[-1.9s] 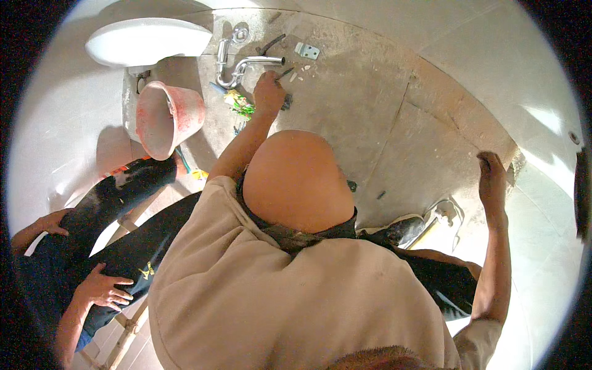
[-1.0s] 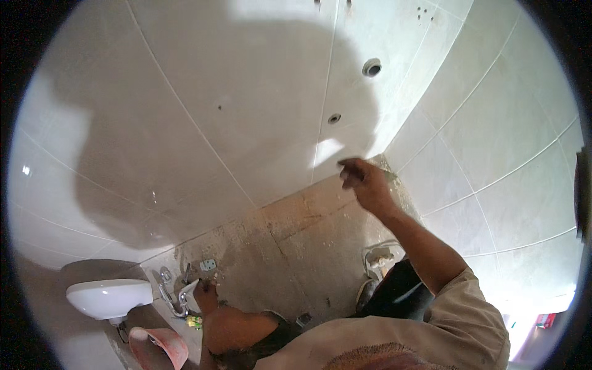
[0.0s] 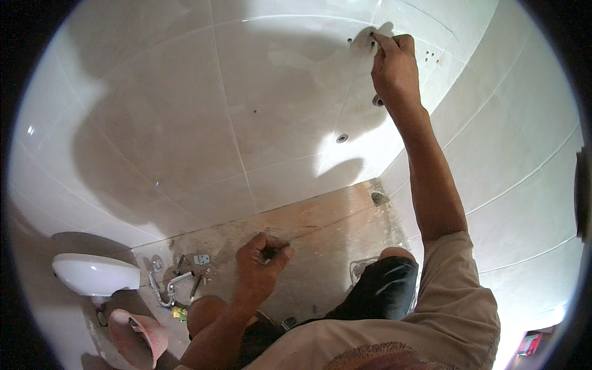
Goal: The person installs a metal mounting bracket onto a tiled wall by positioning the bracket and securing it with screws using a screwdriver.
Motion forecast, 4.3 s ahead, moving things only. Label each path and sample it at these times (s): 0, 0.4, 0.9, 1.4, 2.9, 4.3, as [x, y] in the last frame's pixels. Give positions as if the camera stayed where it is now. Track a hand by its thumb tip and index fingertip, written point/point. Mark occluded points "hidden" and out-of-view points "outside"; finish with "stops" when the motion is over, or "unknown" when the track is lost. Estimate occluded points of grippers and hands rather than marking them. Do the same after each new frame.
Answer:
long thin metal screw: [374, 35] [382, 36] [379, 38] hidden [282, 230] [389, 45]
bunch of dark wall plugs: [272, 249] [262, 251] [256, 249] [246, 232] [276, 234] [260, 239]
left hand: [288, 252]/[284, 246] [281, 248]/[275, 246] [276, 246]/[272, 244] [261, 229]/[257, 218] [270, 229]/[263, 227] [258, 234]/[246, 217]
right hand: [378, 44]/[379, 38] [389, 36]/[389, 28] [387, 43]/[384, 34] [323, 168]/[317, 161] [288, 229]/[287, 224] [396, 54]/[398, 52]

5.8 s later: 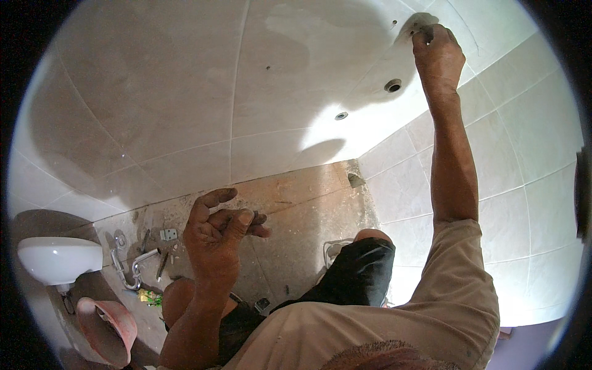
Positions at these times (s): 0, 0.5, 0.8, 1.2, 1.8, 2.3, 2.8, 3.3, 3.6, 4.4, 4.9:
long thin metal screw: [415, 31] [419, 39] [417, 39] [414, 33] [401, 29] [400, 25] [448, 73] [446, 62] [447, 63] [450, 54] [456, 64]
bunch of dark wall plugs: [253, 218] [255, 216] [254, 215] [252, 212] [246, 213] [248, 210] [246, 209] [256, 207] stops
left hand: [245, 211]/[235, 193] [248, 209]/[236, 193] [247, 209]/[237, 192] [243, 208]/[234, 191] [237, 207]/[228, 191] [238, 204]/[230, 187] [239, 200]/[228, 185] [250, 200]/[238, 183] stops
right hand: [420, 32]/[425, 31] [427, 52]/[429, 52] [424, 49]/[427, 50] [411, 36]/[419, 32] [407, 40]/[412, 40] [397, 29]/[402, 27] [451, 82]/[453, 84] [444, 63]/[447, 65] [443, 63]/[449, 67] [447, 56]/[451, 57] [461, 70]/[464, 71]

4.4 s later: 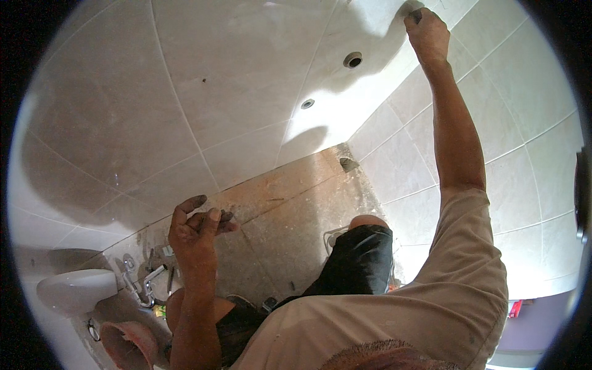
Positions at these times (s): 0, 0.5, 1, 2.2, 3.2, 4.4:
long thin metal screw: [413, 13] [421, 22] [417, 18] [422, 24] [260, 196] hidden
left hand: [216, 210]/[204, 198] [215, 210]/[203, 198] [215, 210]/[205, 198] [215, 210]/[204, 198] [208, 204]/[221, 211] [209, 205]/[220, 207]
right hand: [409, 16]/[415, 16] [427, 27]/[433, 28] [417, 19]/[424, 20] [420, 26]/[427, 27] [261, 206]/[259, 199] [330, 2]/[335, 3]

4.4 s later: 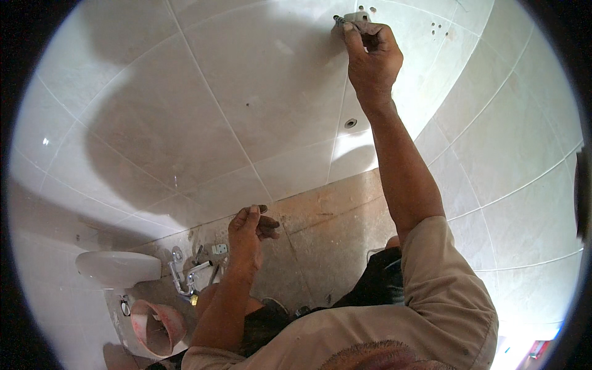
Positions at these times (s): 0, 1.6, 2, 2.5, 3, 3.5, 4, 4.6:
bunch of dark wall plugs: [262, 210] [263, 218] [265, 220] hidden hidden hidden hidden [198, 218]
left hand: [255, 207]/[265, 211] [255, 216]/[266, 219] [257, 218]/[268, 222] [186, 227]/[194, 222] [198, 306]/[194, 308] [225, 288]/[215, 278] [223, 281]/[220, 279] [202, 219]/[213, 219]
right hand: [348, 26]/[354, 27] [347, 17]/[348, 25] [342, 19]/[350, 24] [344, 37]/[344, 35] [348, 81]/[349, 78] [304, 236]/[307, 236] [295, 243]/[298, 242] [205, 217]/[209, 213]

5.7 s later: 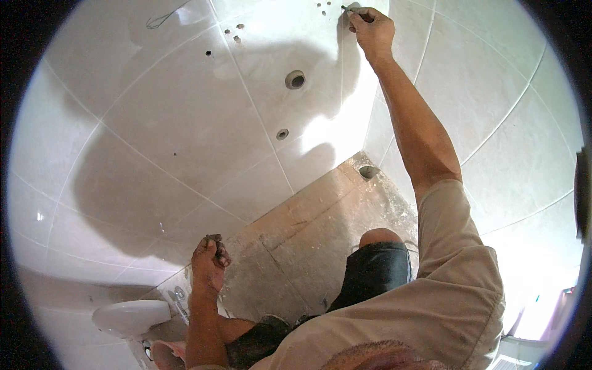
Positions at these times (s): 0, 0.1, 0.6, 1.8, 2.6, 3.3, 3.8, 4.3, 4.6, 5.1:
bunch of dark wall plugs: [214, 239] [216, 237] [217, 237] [223, 238] [240, 218] hidden hidden hidden hidden hidden
dark plastic wall plug: hidden hidden hidden hidden hidden [323, 43] [327, 7] [322, 9] [326, 9] [321, 11]
left hand: [212, 238]/[218, 238] [213, 239]/[220, 238] [216, 237]/[222, 236] [223, 238]/[229, 238] [237, 222]/[250, 226] [242, 239]/[254, 240] stops
right hand: [352, 13]/[352, 12] [354, 12]/[357, 11] [352, 11]/[349, 10] [348, 10]/[347, 10] [278, 136]/[274, 134] [332, 44]/[332, 46] [339, 11]/[342, 13] [332, 10]/[333, 10] [339, 10]/[338, 10] [334, 10]/[335, 14]

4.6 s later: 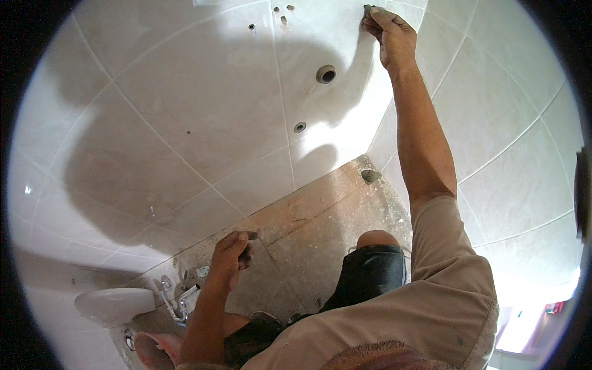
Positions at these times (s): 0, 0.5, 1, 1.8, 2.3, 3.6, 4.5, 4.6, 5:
dark plastic wall plug: hidden hidden hidden [235, 219] [302, 10] [293, 9] hidden hidden hidden
left hand: [245, 234]/[253, 238] [244, 233]/[254, 237] [251, 237]/[257, 230] [228, 225]/[234, 218] [224, 239]/[233, 233] [226, 238]/[235, 234] [159, 265]/[163, 258] [152, 297]/[154, 293] [238, 337]/[237, 338]
right hand: [374, 11]/[371, 11] [369, 10]/[368, 14] [367, 8]/[366, 11] [245, 216]/[243, 210] [312, 18]/[316, 21] [303, 5]/[301, 8] [323, 29]/[317, 27] unknown

